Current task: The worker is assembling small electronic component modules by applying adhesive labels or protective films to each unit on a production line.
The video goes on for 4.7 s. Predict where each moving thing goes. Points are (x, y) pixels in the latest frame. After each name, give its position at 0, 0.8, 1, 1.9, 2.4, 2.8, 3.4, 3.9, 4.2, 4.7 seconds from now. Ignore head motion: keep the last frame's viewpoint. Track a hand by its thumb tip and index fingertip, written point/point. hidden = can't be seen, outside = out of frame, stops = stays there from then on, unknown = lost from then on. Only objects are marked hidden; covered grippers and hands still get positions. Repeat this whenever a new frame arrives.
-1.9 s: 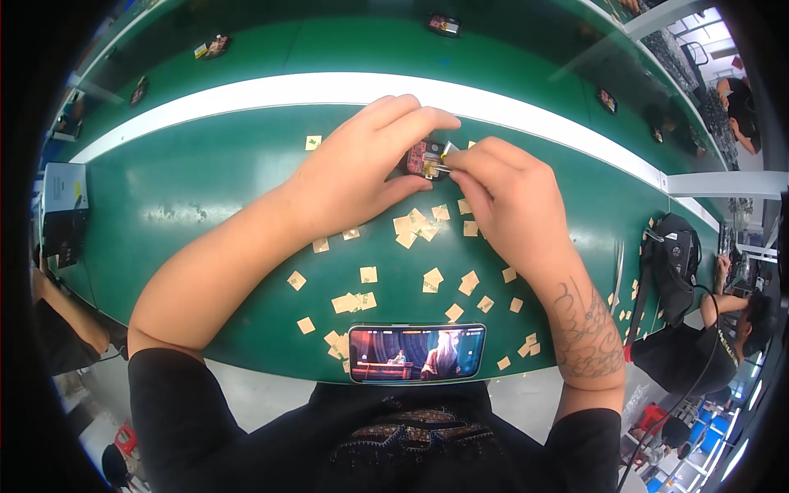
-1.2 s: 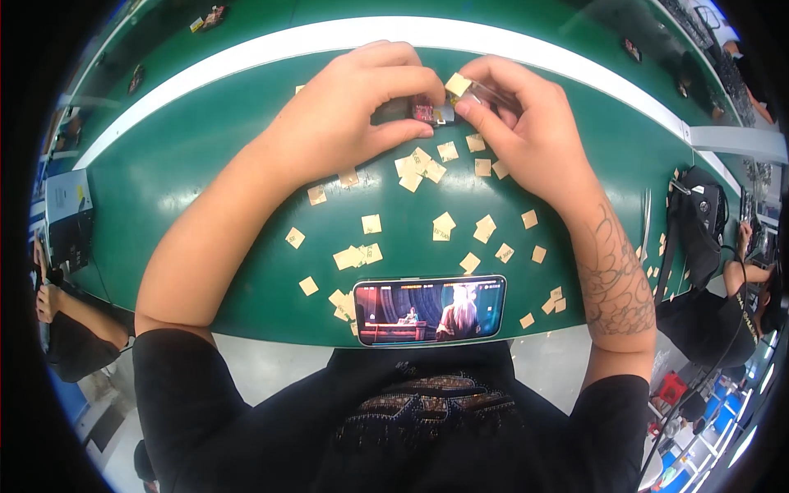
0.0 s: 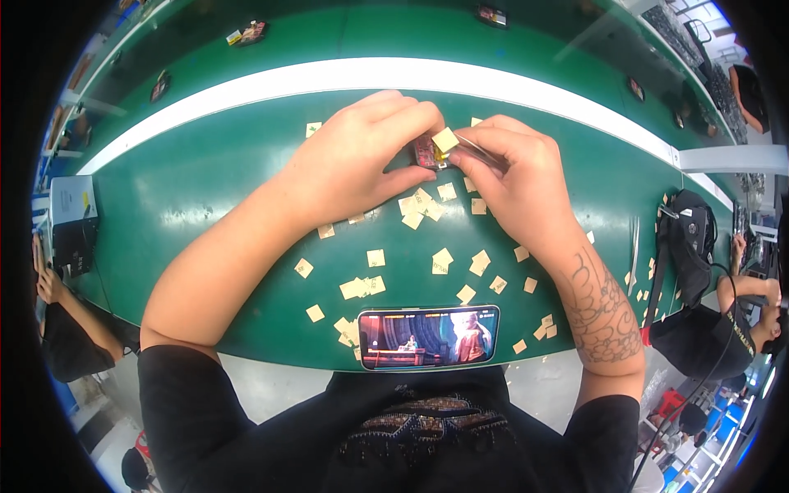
small black module with red circuit board: (432, 152) (453, 153) (465, 147) (456, 147) (455, 184) (453, 167) (463, 155) (457, 181) (464, 179) (458, 168)
metal tweezers: (481, 153) (500, 140) (502, 137) hidden hidden hidden (506, 172) (495, 165) (500, 157) (493, 131)
tan square adhesive backing: (445, 141) (475, 119) (480, 113) (549, 87) (570, 152) (532, 291) (488, 162) (475, 165) (476, 151) (479, 124)
left hand: (423, 174)/(433, 135) (430, 170)/(447, 122) (428, 154)/(436, 115) (426, 153)/(425, 131) (438, 167)/(437, 155) (441, 154)/(437, 145) (436, 151)/(439, 137) (437, 168)/(445, 154) (436, 163)/(441, 154) (434, 123)/(431, 101)
right hand: (458, 158)/(452, 139) (455, 149)/(455, 132) (456, 141)/(457, 119) (524, 107)/(512, 119) (533, 125)/(529, 191) (436, 282)/(484, 264) (450, 171)/(453, 151) (462, 185)/(463, 163) (457, 180)/(461, 163) (469, 145)/(465, 121)

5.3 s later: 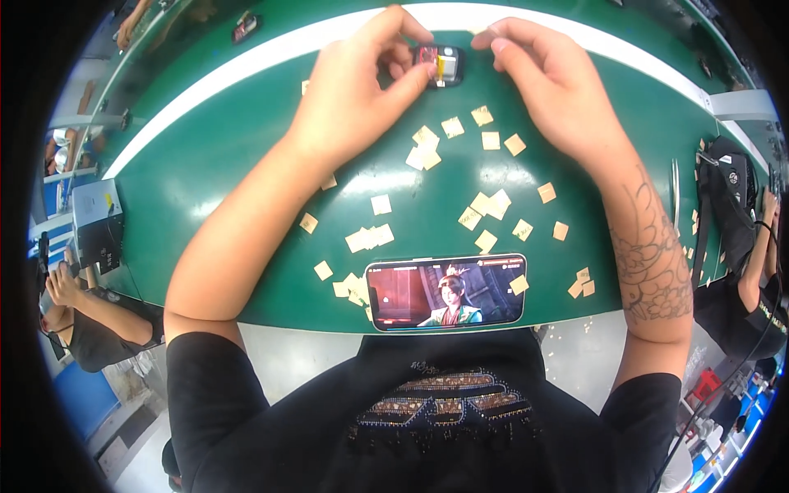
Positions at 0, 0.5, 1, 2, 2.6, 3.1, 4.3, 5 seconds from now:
small black module with red circuit board: (439, 65) outside outside stops
small black module with red circuit board: outside outside outside (420, 71) (398, 66) (381, 66) (406, 64) (396, 68)
metal tweezers: (485, 38) (521, 7) (512, 15) (478, 89) (504, 58) (469, 110) (530, 94) (502, 102)
tan square adhesive backing: (478, 30) outside (490, 4) (452, 92) hidden hidden hidden hidden
tan square adhesive backing: hidden hidden hidden hidden (459, 105) (456, 107) (507, 90) (479, 95)
left hand: (428, 68)/(423, 43) outside outside (428, 146)/(449, 69) (421, 130)/(457, 59) (423, 125)/(453, 61) (426, 134)/(445, 109) (424, 132)/(443, 97)
right hand: (494, 46)/(481, 44) (520, 17)/(504, 9) (517, 20)/(502, 14) (503, 92)/(485, 78) (508, 61)/(506, 52) (489, 114)/(480, 101) (490, 105)/(478, 86) (471, 107)/(461, 86)

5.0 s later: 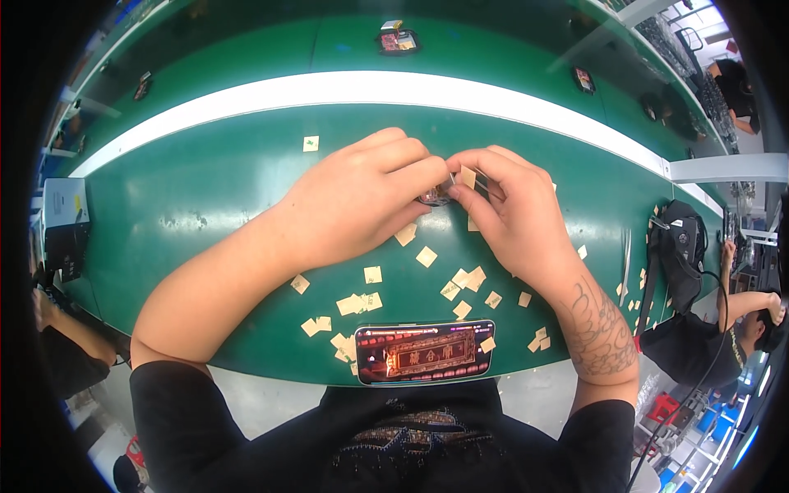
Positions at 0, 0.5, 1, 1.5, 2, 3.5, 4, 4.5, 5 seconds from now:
small black module with red circuit board: (438, 191) (437, 187) (436, 187) (437, 190) (451, 191) hidden (486, 45) stops
small black module with red circuit board: (397, 42) (397, 42) (397, 42) (397, 42) (397, 42) hidden (454, 179) (460, 185) (465, 189)
metal tweezers: (488, 190) (486, 196) (489, 190) (482, 195) (494, 183) (518, 111) (521, 121) (478, 153) (480, 192)
tan square adhesive backing: (466, 177) (465, 190) (466, 179) (463, 186) (473, 171) (453, 113) stops
left hand: (414, 209)/(438, 182) (414, 210)/(441, 177) (416, 211)/(439, 176) (420, 211)/(441, 175) (423, 206)/(446, 161) (504, 64)/(509, 49) (428, 203)/(463, 152) (414, 221)/(451, 151) (435, 216)/(474, 152)
right hand: (459, 190)/(454, 170) (458, 193)/(451, 169) (458, 192)/(456, 171) (458, 190)/(455, 177) (456, 178)/(460, 163) (506, 118)/(505, 123) (522, 127)/(510, 119) (479, 158)/(467, 149) (503, 204)/(495, 190)

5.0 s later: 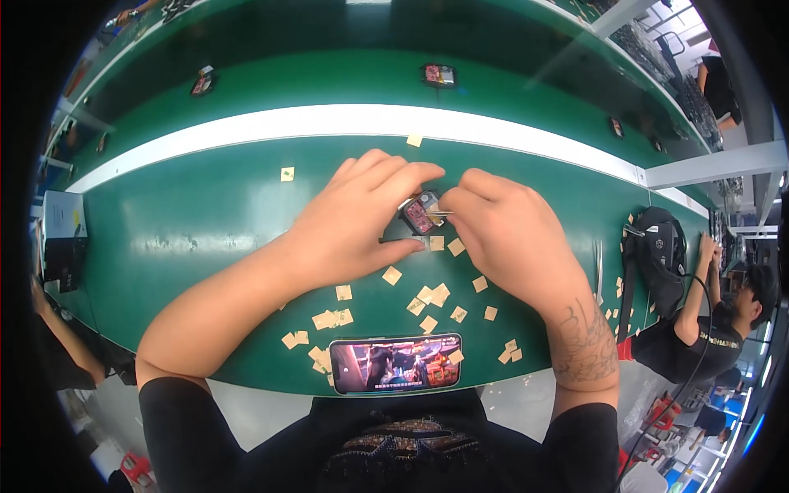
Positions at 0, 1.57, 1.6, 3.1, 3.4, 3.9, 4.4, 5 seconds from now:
small black module with red circuit board: (423, 212) (399, 214) (399, 216) (402, 226) (399, 224) (395, 229) (403, 218) (422, 67)
metal tweezers: (444, 213) (462, 193) (460, 192) (454, 209) (458, 202) (456, 206) (481, 189) (441, 170)
tan square adhesive backing: (434, 213) (434, 191) (432, 192) (428, 208) (435, 198) (438, 201) (473, 171) (424, 162)
left hand: (403, 237)/(436, 176) (395, 231)/(414, 149) (393, 230)/(412, 147) (388, 232)/(412, 214) (393, 235)/(413, 202) (398, 231)/(414, 198) (402, 214)/(414, 176) (391, 65)/(392, 51)
right hand: (466, 223)/(457, 211) (430, 207)/(437, 190) (428, 205)/(435, 184) (438, 218)/(425, 201) (435, 218)/(424, 194) (437, 213)/(432, 197) (423, 199)/(427, 187) (439, 174)/(437, 166)

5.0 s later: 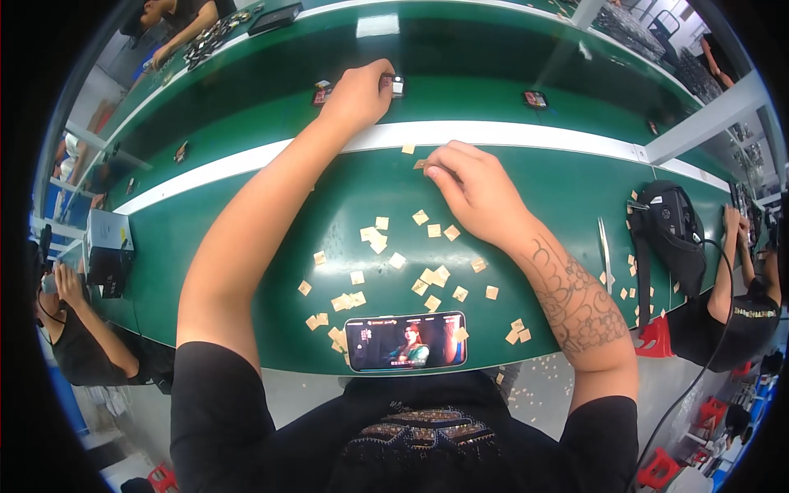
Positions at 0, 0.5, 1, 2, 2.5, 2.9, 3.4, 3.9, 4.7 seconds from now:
small black module with red circuit board: (324, 94) (354, 128) (395, 178) (401, 185) (401, 194) (400, 200) (414, 196) (409, 202) (412, 204)
metal tweezers: (434, 168) (447, 146) (442, 164) (437, 161) (432, 186) (424, 202) (430, 191) (433, 196) (448, 178)
tan square adhesive backing: (420, 164) (399, 161) stops
left hand: (389, 91)/(389, 78) (354, 86)/(340, 55) (396, 198)/(410, 135) (392, 207)/(407, 145) (392, 213)/(410, 150) (394, 214)/(413, 152) (396, 216)/(415, 156) (397, 219)/(413, 168) (393, 221)/(402, 177)
right hand: (432, 171)/(431, 166) (447, 150)/(439, 145) (443, 169)/(433, 160) (441, 170)/(435, 160) (434, 189)/(427, 180) (421, 208)/(414, 196) (424, 198)/(423, 188) (426, 204)/(423, 195) (424, 189)/(419, 175)

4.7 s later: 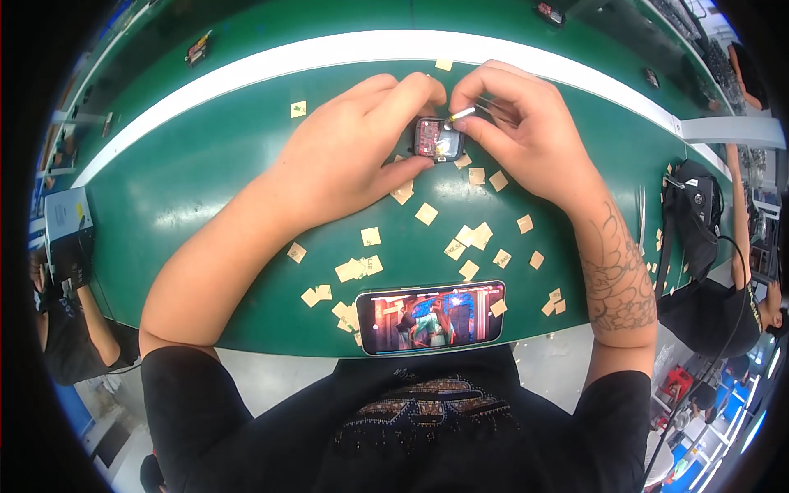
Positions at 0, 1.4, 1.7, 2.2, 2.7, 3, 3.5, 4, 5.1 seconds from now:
metal tweezers: (496, 111) (506, 119) (480, 137) (489, 133) (491, 132) (489, 132) (486, 138) (480, 138) (507, 113)
left hand: (411, 158)/(433, 101) (411, 159)/(434, 140) (417, 162)/(433, 137) (422, 163)/(432, 125) (423, 162)/(441, 126) (419, 156)/(442, 123) (420, 157)/(436, 123) (420, 161)/(429, 122) (418, 169)/(436, 143)
right hand: (460, 120)/(455, 102) (480, 127)/(472, 111) (462, 137)/(455, 121) (460, 142)/(455, 123) (465, 140)/(461, 122) (463, 136)/(460, 120) (458, 140)/(455, 126) (456, 137)/(452, 127) (478, 113)/(475, 107)

